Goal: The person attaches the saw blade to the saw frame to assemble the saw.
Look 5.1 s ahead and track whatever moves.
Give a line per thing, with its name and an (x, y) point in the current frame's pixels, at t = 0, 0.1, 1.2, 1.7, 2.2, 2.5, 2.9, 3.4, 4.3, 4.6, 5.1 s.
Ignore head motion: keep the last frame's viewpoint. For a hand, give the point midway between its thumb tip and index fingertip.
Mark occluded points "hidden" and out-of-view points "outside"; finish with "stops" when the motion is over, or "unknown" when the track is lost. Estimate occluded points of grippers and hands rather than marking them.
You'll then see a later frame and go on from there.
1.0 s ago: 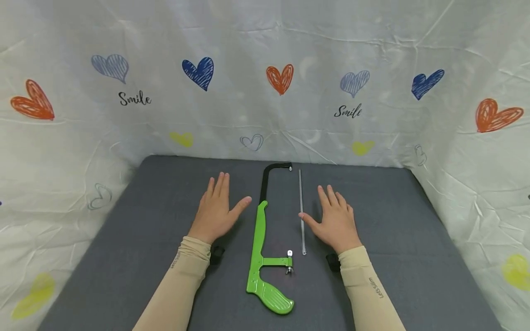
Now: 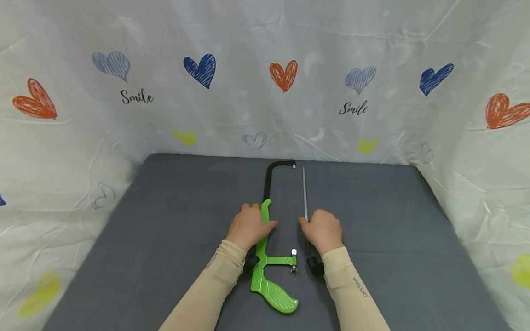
right hand: (288, 223) (289, 224) (294, 225) (293, 225) (292, 224) (291, 223) (292, 222) (293, 222) (289, 215) (287, 213) (284, 213)

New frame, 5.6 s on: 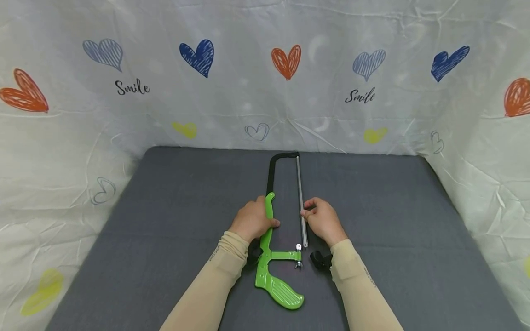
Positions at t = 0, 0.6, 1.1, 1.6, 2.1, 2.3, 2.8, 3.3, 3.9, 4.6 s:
left hand: (255, 209) (257, 209) (257, 208) (257, 208) (255, 210) (254, 219) (253, 226) stops
right hand: (286, 207) (285, 208) (284, 209) (284, 210) (283, 214) (284, 227) (284, 255) stops

